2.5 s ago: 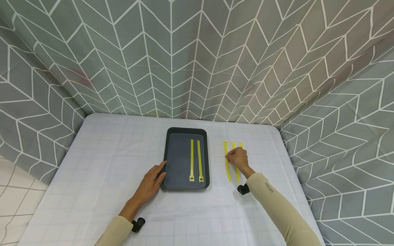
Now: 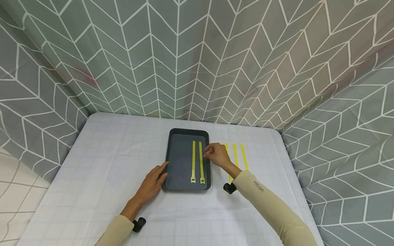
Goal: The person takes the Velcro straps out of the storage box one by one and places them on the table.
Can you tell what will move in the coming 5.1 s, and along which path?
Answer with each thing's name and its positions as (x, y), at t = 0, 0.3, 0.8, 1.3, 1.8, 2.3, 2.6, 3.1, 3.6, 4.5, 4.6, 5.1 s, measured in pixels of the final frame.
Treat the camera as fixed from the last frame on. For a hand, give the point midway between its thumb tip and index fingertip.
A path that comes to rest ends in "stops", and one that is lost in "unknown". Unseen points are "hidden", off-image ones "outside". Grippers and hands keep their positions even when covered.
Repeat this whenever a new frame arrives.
yellow Velcro strap: (194, 161) (194, 161) (194, 161) (194, 161) (193, 162) (193, 162) (193, 162) (187, 158) (189, 155) (209, 147) (211, 148) (220, 156)
right hand: (203, 154) (198, 156) (191, 163) (190, 168) (191, 170) (191, 169) (189, 168) (185, 163) (186, 159) (206, 140) (209, 140) (219, 149)

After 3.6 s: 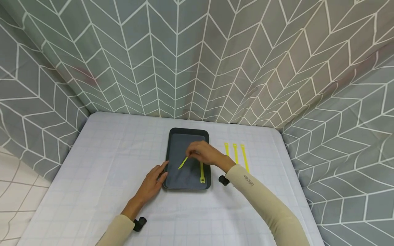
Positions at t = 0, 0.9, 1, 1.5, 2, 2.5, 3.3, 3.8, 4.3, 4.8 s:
yellow Velcro strap: (189, 154) (209, 146) (211, 147) (220, 155) (220, 160) (221, 162) stops
right hand: (186, 158) (205, 140) (209, 140) (219, 149) (220, 154) (220, 156) (221, 156) (222, 156) (219, 154) (212, 150)

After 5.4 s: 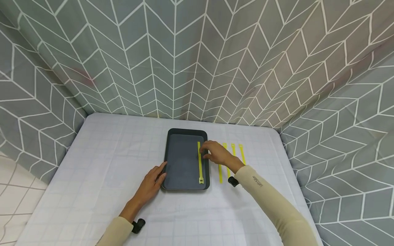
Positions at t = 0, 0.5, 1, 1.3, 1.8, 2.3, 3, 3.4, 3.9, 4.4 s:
yellow Velcro strap: (200, 162) (200, 162) (200, 162) (200, 162) (201, 162) (199, 162) (194, 157) (194, 152) (203, 147) (210, 148)
right hand: (200, 156) (197, 166) (197, 170) (196, 170) (198, 170) (195, 170) (188, 161) (189, 152) (198, 140) (207, 140)

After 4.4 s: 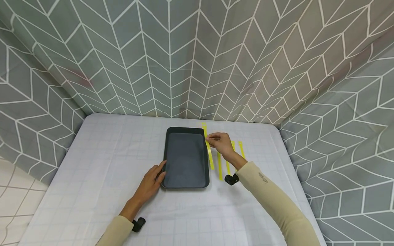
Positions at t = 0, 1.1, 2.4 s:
yellow Velcro strap: (209, 146) (214, 155) (213, 160)
right hand: (205, 139) (214, 149) (213, 154)

